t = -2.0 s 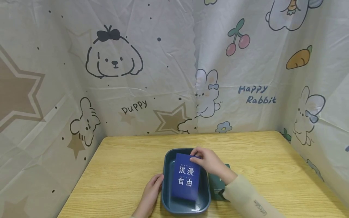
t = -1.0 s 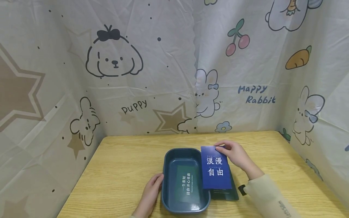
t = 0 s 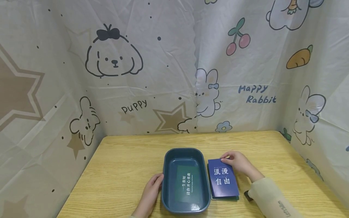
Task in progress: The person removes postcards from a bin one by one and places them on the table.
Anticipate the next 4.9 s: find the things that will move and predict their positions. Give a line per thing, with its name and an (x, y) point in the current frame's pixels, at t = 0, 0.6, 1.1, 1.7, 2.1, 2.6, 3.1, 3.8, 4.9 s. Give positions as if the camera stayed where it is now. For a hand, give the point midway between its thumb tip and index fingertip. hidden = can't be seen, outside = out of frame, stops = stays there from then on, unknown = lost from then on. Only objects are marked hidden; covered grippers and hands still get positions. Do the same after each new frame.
right hand: (216, 157) (215, 160) (214, 161) (215, 161) (215, 162) (215, 163) (216, 163) (216, 163) (195, 156)

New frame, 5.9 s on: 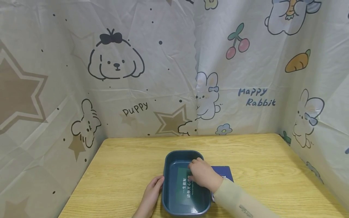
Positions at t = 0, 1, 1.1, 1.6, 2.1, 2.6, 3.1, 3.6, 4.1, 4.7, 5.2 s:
green postcard with white text: (188, 186) (188, 185) (188, 186) (188, 185) (188, 186) (188, 184) (193, 173) (214, 168) (224, 174) (223, 181) (223, 182)
right hand: (185, 171) (187, 175) (187, 175) (186, 173) (185, 171) (184, 164) (194, 152) (212, 147) (218, 154) (215, 161) (215, 162)

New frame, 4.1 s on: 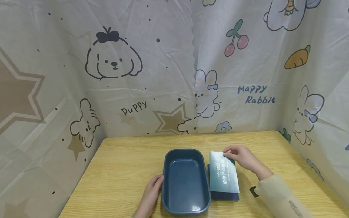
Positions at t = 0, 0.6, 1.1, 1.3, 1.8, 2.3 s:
green postcard with white text: (224, 172) (223, 179) stops
right hand: (218, 152) (215, 159) (215, 160) (215, 161) stops

